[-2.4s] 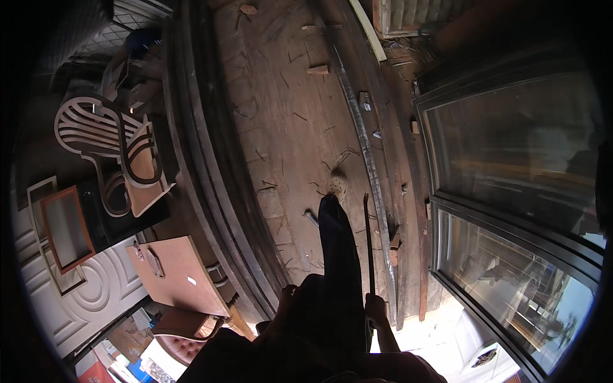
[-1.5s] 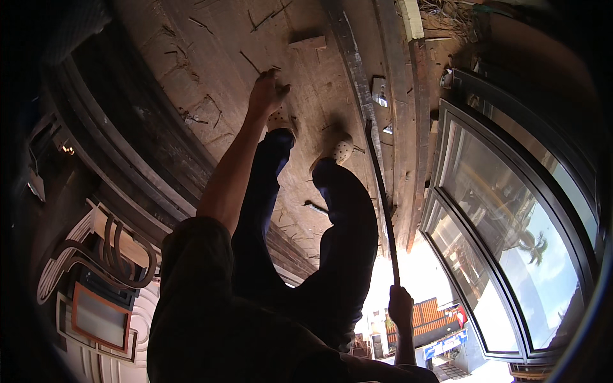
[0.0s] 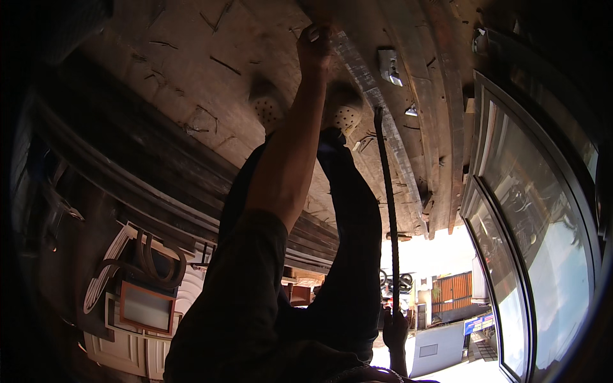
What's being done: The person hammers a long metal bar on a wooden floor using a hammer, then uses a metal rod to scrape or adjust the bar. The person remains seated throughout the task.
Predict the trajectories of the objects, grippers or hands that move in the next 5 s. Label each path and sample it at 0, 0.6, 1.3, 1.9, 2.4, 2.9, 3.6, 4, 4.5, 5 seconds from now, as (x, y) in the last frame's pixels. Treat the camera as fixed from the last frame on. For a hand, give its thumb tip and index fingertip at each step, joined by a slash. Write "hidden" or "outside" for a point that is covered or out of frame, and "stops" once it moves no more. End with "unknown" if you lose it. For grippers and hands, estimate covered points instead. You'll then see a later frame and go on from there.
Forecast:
ribbed steel crowbar: (392, 215) (393, 219) (287, 220) (358, 154) (364, 149) (370, 119) (358, 108) (364, 107) (382, 133) (364, 121)
small wooden block: (314, 34) (299, 34) hidden hidden hidden hidden hidden (314, 44) (280, 60) (294, 18)
left hand: (329, 28)/(326, 25) (313, 28)/(310, 27) (291, 29)/(300, 28) (356, 73)/(336, 66) (366, 172)/(376, 189) (383, 148)/(386, 154) (330, 84)/(313, 74) (329, 34)/(306, 33) (276, 36)/(275, 34) (291, 9)/(286, 3)
right hand: (388, 312)/(390, 318) (382, 323)/(385, 323) (382, 316)/(383, 321) (381, 272)/(386, 273) (377, 256)/(387, 259) (391, 200)/(399, 205) (386, 191)/(394, 196) (394, 197)/(400, 201) (405, 259)/(409, 267) (403, 253)/(406, 261)

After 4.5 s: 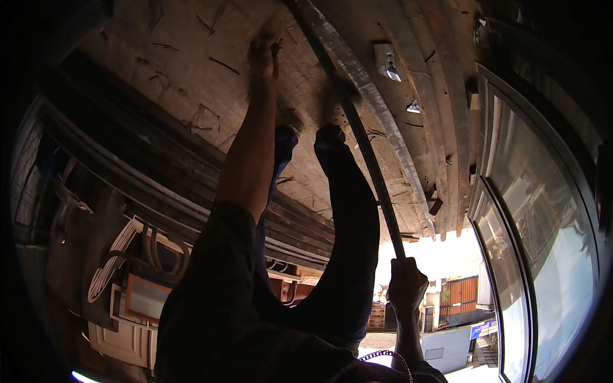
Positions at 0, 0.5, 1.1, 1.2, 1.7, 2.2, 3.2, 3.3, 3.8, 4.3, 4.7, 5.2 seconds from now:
ribbed steel crowbar: (356, 124) (341, 113) (346, 104) (347, 104) (349, 82) (356, 96) (347, 85) (349, 87) (341, 81) (341, 81) (327, 70) (358, 83)
small wooden block: (275, 57) (294, 17) hidden hidden hidden hidden hidden hidden outside stops
longer wooden block: hidden hidden hidden hidden hidden hidden hidden hidden hidden (326, 3) (326, 3) outside
left hand: (272, 35)/(271, 33) (287, 7)/(284, 2) (338, 65)/(327, 66) (337, 63)/(323, 64) (360, 52)/(326, 49) (290, 7)/outside (273, 6)/(277, 11) (270, 11)/(269, 11) (391, 117)/(395, 84) (359, 106)/(373, 78) (295, 25)/(275, 3) outside
right hand: (395, 261)/(400, 270) (395, 255)/(398, 264) (381, 198)/(389, 205) (380, 190)/(391, 195) (389, 154)/(418, 142) (397, 202)/(403, 211) (390, 189)/(399, 198) (392, 187)/(403, 189) (380, 174)/(411, 157) (351, 149)/(365, 139) (354, 136)/(358, 136) (348, 162)/(353, 173)

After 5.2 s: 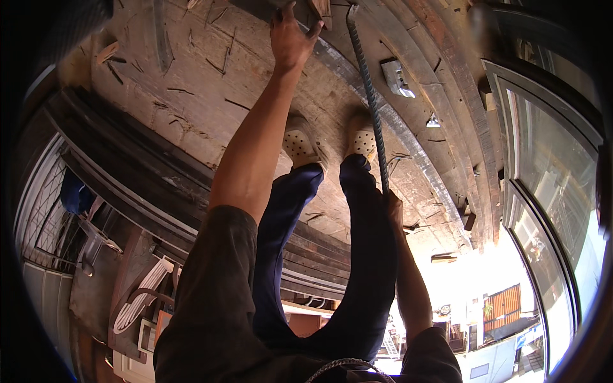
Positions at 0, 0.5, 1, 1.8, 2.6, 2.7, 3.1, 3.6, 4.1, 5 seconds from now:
ribbed steel crowbar: (373, 105) (383, 92) (385, 248) (56, 284) hidden hidden hidden hidden hidden hidden
longer wooden block: (320, 11) (309, 7) (233, 70) (89, 192) hidden hidden hidden hidden hidden hidden
left hand: (325, 25)/(293, 3) (318, 6)/outside (231, 67)/(218, 73) (110, 190)/(123, 184) unknown
right hand: (377, 190)/(384, 200) (397, 187)/(391, 202) (384, 289)/(384, 293) (239, 293)/(274, 296) unknown

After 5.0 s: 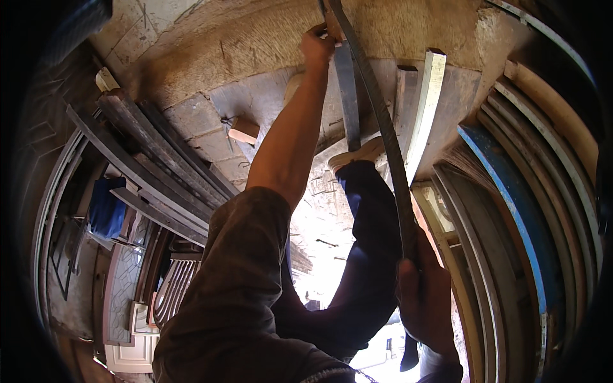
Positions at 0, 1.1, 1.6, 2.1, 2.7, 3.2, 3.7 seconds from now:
ribbed steel crowbar: (391, 148) (355, 151) (335, 122) (334, 119) (326, 106) (326, 102) (329, 84)
longer wooden block: (332, 25) (369, 10) hidden hidden hidden hidden hidden
left hand: (331, 37)/(327, 27) (352, 173)/(356, 191) (348, 161)/(346, 164) (348, 160)/(346, 164) (342, 143)/(341, 148) (348, 130)/(320, 126) (349, 107)/(327, 106)
right hand: (403, 263)/(411, 233) (350, 255)/(355, 257) (344, 208)/(349, 211) (341, 206)/(347, 207) (340, 182)/(347, 184) (339, 170)/(362, 162) (348, 155)/(357, 150)

